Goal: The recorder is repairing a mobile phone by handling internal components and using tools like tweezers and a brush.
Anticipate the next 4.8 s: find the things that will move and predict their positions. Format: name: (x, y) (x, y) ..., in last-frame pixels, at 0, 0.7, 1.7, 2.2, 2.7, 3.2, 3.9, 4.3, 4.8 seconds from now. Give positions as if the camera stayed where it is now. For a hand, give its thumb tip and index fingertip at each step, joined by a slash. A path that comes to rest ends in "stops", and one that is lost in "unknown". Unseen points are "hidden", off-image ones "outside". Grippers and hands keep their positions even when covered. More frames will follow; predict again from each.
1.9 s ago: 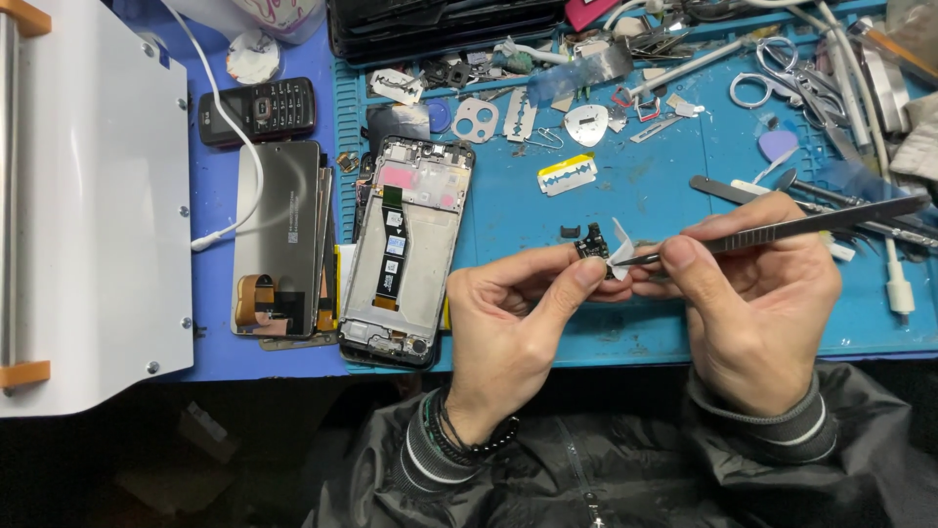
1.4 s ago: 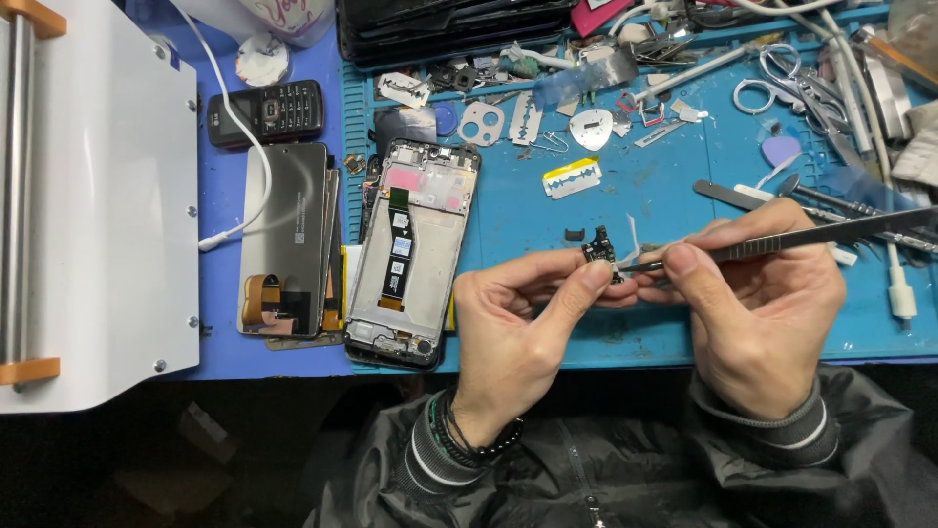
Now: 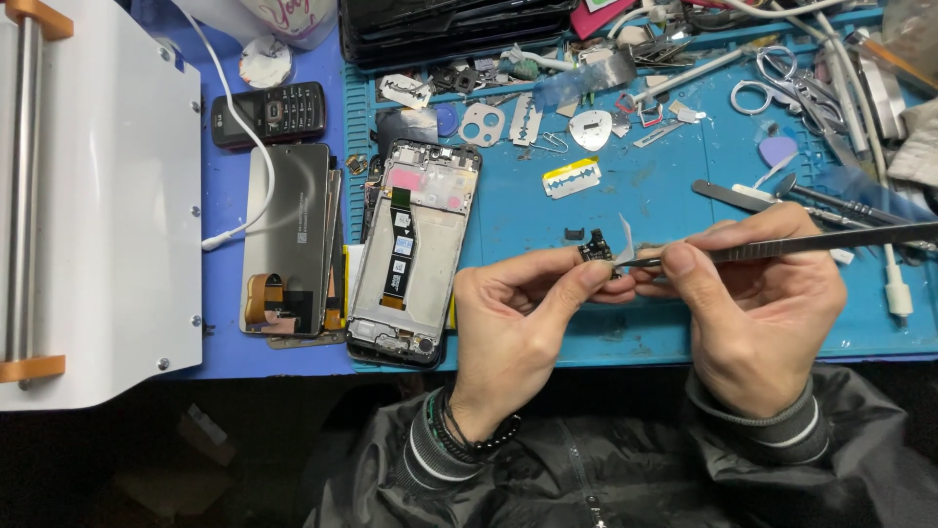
small white wipe scrap: (626, 248) (633, 253) (632, 253) (633, 255) (635, 257) (640, 258) (630, 266) (608, 249) (613, 251)
left hand: (597, 268)/(612, 257) (605, 271)/(619, 267) (608, 273)/(620, 266) (612, 276)/(622, 270) (615, 279)/(628, 275) (620, 281)/(634, 276) (612, 278)/(624, 267) (593, 268)/(607, 256) (598, 270)/(607, 258)

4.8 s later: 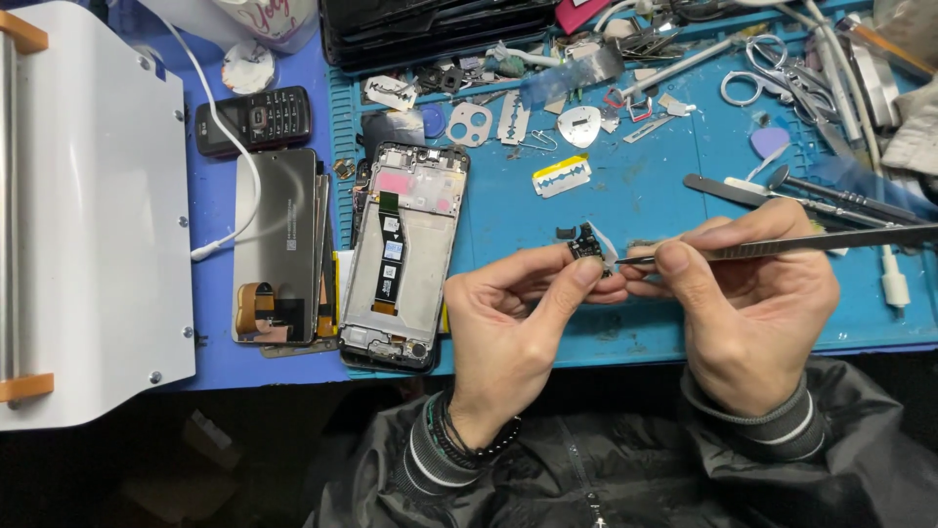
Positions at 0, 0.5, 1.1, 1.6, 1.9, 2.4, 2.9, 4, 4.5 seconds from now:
long metal tweezers: (777, 246) (777, 240) (775, 237) (771, 238) (767, 244) (774, 249) (762, 242) (763, 240) (758, 235)
left hand: (591, 267)/(600, 255) (595, 270)/(606, 256) (597, 277)/(610, 261) (596, 279)/(610, 262) (588, 275)/(603, 255) (591, 278)/(604, 261) (594, 274)/(611, 261) (599, 281)/(617, 269) (594, 274)/(608, 253)
right hand: (678, 242)/(710, 241) (671, 246)/(700, 243) (674, 245)/(702, 245) (672, 247)/(700, 237) (667, 251)/(696, 240) (668, 256)/(701, 244) (666, 256)/(691, 247) (670, 255)/(693, 244) (671, 245)/(699, 235)

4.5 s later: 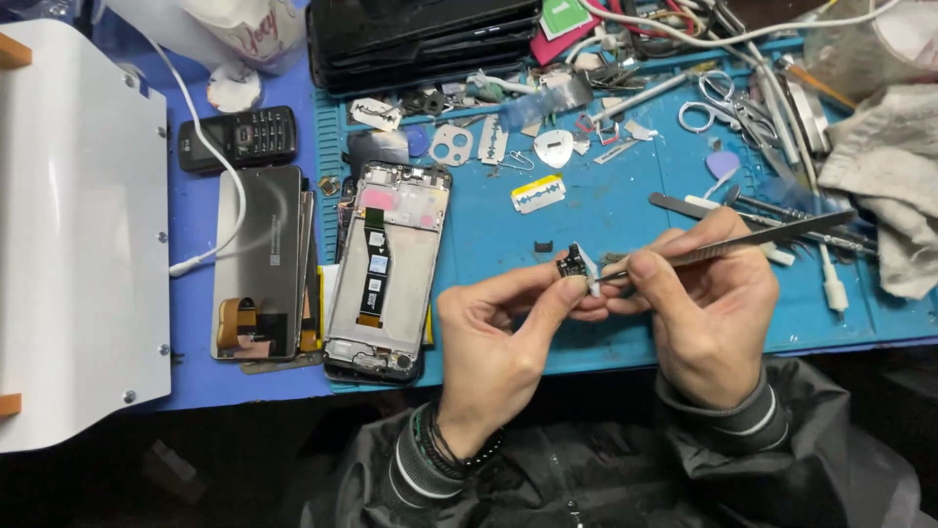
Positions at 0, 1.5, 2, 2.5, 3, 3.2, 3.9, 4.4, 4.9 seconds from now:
small black circuit board: (573, 270) (573, 268) (571, 271) (571, 272) (570, 270) (573, 276) (575, 272) (556, 263) (563, 271)
long metal tweezers: (724, 246) (725, 248) (723, 251) (725, 253) (724, 250) (724, 248) (722, 250) (738, 234) (714, 245)
small white wipe scrap: (589, 270) (589, 271) (588, 277) (589, 280) (588, 279) (589, 272) (591, 268) (577, 273) (617, 262)
left hand: (579, 282)/(591, 263) (572, 283)/(584, 266) (570, 284)/(583, 269) (568, 285)/(582, 272) (569, 285)/(582, 277) (575, 290)/(590, 285) (574, 283)/(587, 276) (557, 280)/(574, 276) (559, 286)/(574, 274)
right hand: (647, 256)/(672, 248) (640, 260)/(666, 254) (639, 260)/(663, 251) (638, 260)/(665, 250) (637, 259)/(663, 249) (641, 257)/(666, 248) (647, 255)/(671, 247) (723, 227)/(675, 236) (636, 270)/(643, 263)

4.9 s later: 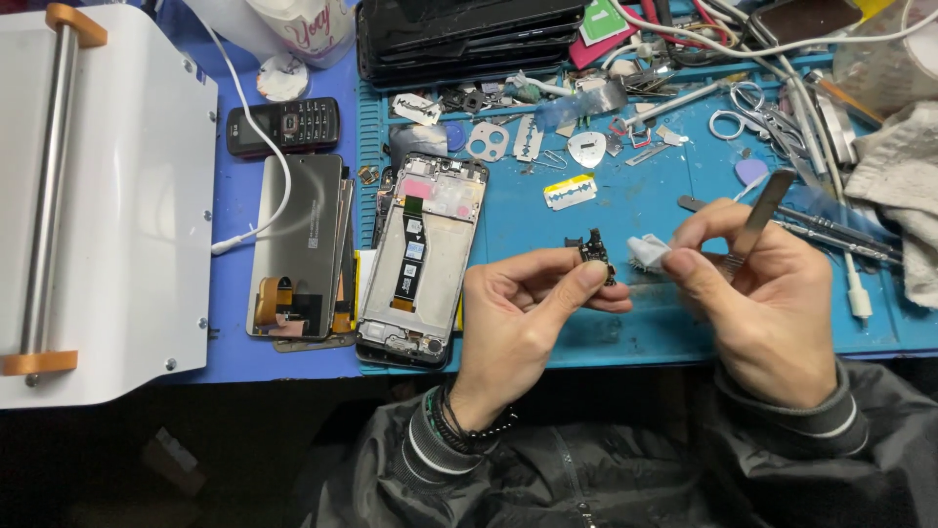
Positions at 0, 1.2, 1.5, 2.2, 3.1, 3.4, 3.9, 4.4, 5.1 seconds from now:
small black circuit board: (596, 257) (660, 315) (640, 292) (599, 277) (615, 302) (602, 292) (598, 274) (604, 274) (606, 275)
long metal tweezers: (747, 238) (730, 274) (732, 268) (764, 248) (705, 257) (733, 235) (774, 240) (760, 255) (749, 252)
small white wipe scrap: (648, 252) hidden hidden (648, 273) (644, 279) (627, 271) (608, 254) stops
left hand: (592, 271)/(606, 261) (618, 307)/(650, 273) (607, 273)/(616, 266) (582, 257)/(596, 257) (606, 288)/(611, 283) (592, 276)/(599, 270) (587, 262)/(593, 256) stops
right hand: (667, 260)/(674, 254) (669, 298)/(665, 302) (661, 282)/(660, 279) (666, 272)/(698, 223) (643, 288)/(641, 268) (663, 270)/(655, 241) (730, 236)/(750, 220) (680, 245)/(706, 253) (673, 247)/(707, 240)

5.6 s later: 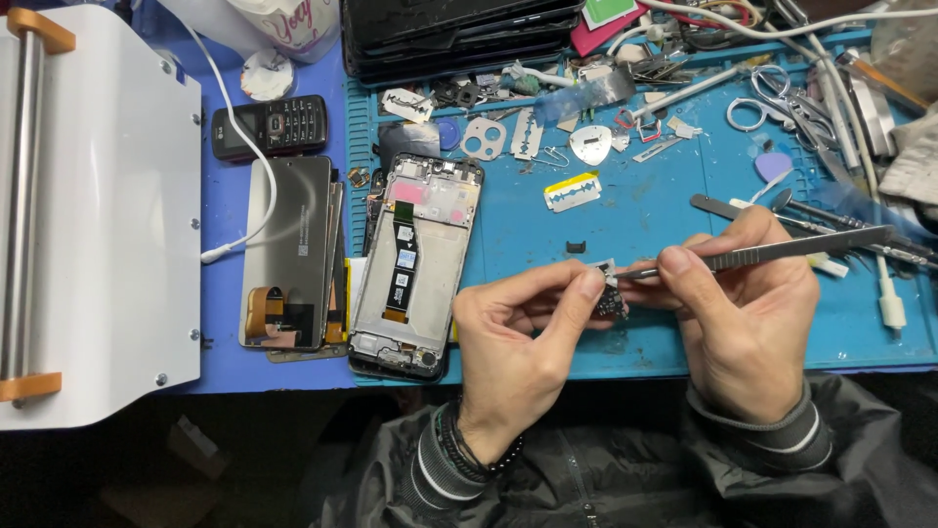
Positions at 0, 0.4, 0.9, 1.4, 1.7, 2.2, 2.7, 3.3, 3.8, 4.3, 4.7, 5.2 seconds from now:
long metal tweezers: (753, 257) (751, 255) (757, 256) (758, 258) (760, 258) (760, 259) (775, 273) (771, 267) (773, 269) (772, 269) (764, 268) (761, 267)

